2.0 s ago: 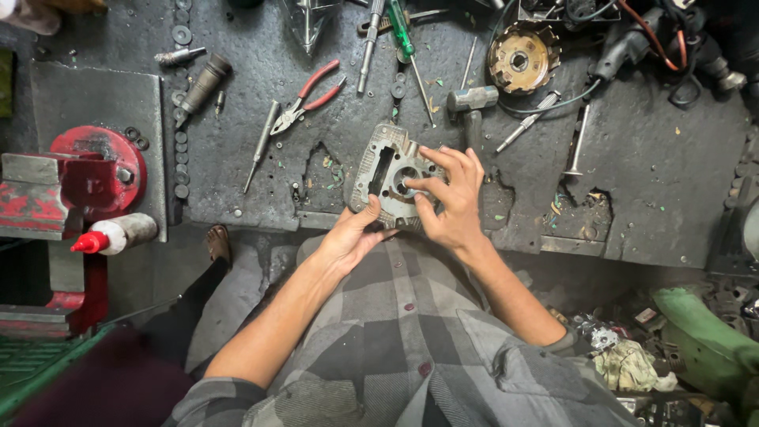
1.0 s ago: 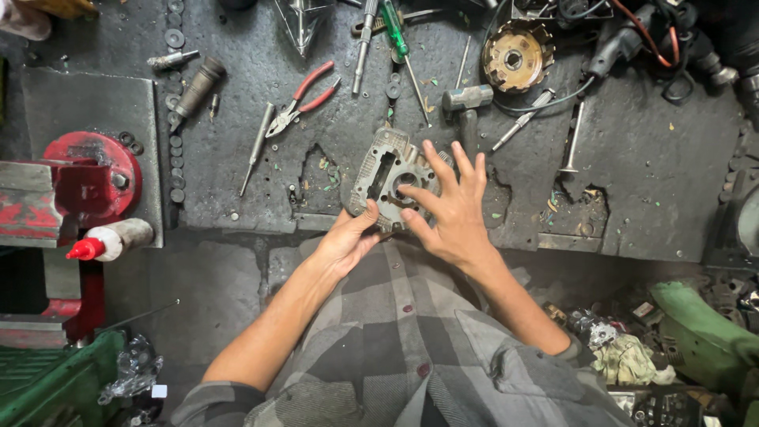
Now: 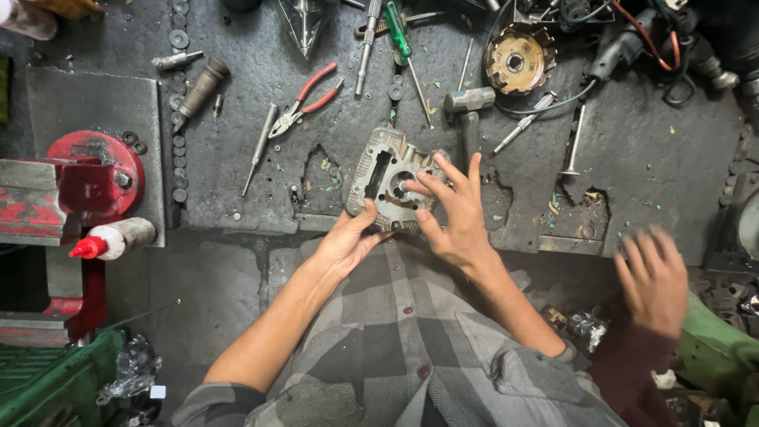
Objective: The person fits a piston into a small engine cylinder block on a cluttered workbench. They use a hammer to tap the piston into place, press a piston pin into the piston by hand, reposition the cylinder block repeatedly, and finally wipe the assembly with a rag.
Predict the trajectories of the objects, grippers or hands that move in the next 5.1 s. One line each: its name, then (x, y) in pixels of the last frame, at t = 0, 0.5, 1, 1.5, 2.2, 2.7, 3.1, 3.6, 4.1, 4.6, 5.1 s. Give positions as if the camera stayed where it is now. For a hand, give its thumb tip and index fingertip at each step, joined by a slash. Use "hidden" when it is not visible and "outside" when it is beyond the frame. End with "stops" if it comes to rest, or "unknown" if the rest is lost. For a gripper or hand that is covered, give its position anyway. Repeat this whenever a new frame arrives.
grey finned metal cylinder head: (394, 183) (392, 180) (396, 182) (397, 181) (399, 182) (378, 173) (358, 163) (368, 130) (403, 132) stops
left hand: (369, 200)/(379, 188) (369, 199)/(379, 187) (371, 199)/(381, 186) (371, 198)/(380, 186) (374, 198)/(383, 183) (349, 187)/(344, 178) (334, 173)/(329, 161) (329, 156)/(328, 142) (340, 195)/(335, 163) (373, 296)/(376, 273) (381, 360)/(382, 336)
right hand: (412, 211)/(415, 176) (415, 207)/(407, 176) (422, 201)/(413, 170) (420, 205)/(418, 163) (441, 189)/(450, 162) (434, 190)/(443, 170) (381, 195)/(394, 180) (390, 159)/(402, 147) (418, 226)/(432, 203) (461, 292)/(457, 276) (444, 367)/(436, 352)

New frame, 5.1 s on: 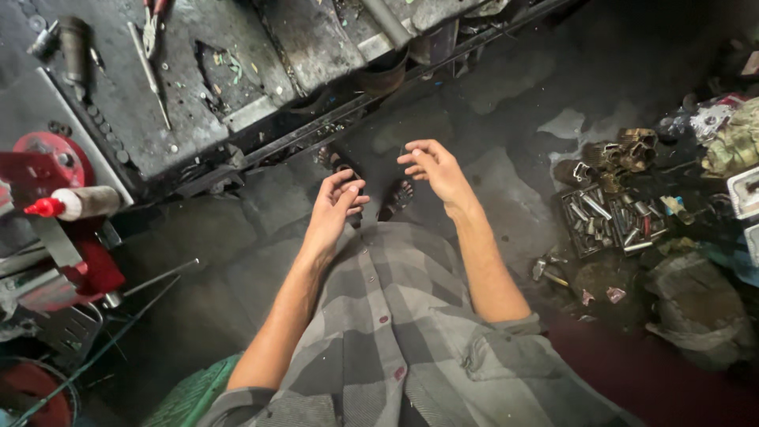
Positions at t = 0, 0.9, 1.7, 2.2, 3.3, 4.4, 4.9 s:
grey and orange rag: hidden hidden hidden hidden hidden (184, 238) (266, 247)
left hand: (355, 180)/(353, 165) (292, 325)/(294, 307) (279, 383)/(280, 365) (288, 290)/(292, 277) (278, 178)/(285, 173) (192, 243)/(216, 195) (309, 277)/(306, 251)
right hand: (406, 138)/(396, 134) (329, 286)/(325, 279) (333, 343)/(332, 333) (336, 188)/(336, 184) (325, 102)/(333, 97) (171, 253)/(146, 210) (265, 214)/(253, 227)

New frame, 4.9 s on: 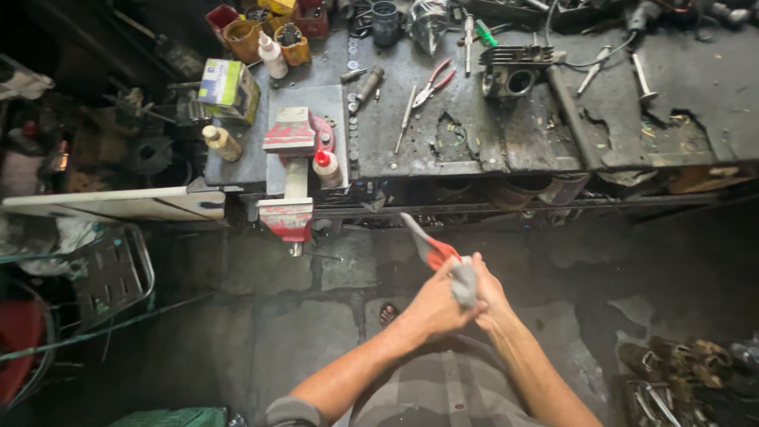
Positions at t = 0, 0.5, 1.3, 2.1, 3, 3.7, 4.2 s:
white squeeze bottle with red cap: (327, 168) (327, 168) (371, 119) (342, 16) (334, 26) stops
grey and orange rag: (453, 270) (540, 242) (565, 186) (545, 145) (512, 119) (594, 110) (629, 105)
left hand: (488, 312)/(484, 290) (403, 196)/(382, 181) (403, 87)/(368, 88) outside (497, 91)/(496, 107) (513, 53)/(502, 60) (544, 41)/(489, 33)
right hand: (475, 241)/(449, 249) (587, 190)/(563, 203) (581, 139)/(560, 151) (567, 109)/(549, 119) (520, 130)/(520, 118) (645, 113)/(616, 115) (633, 99)/(616, 78)

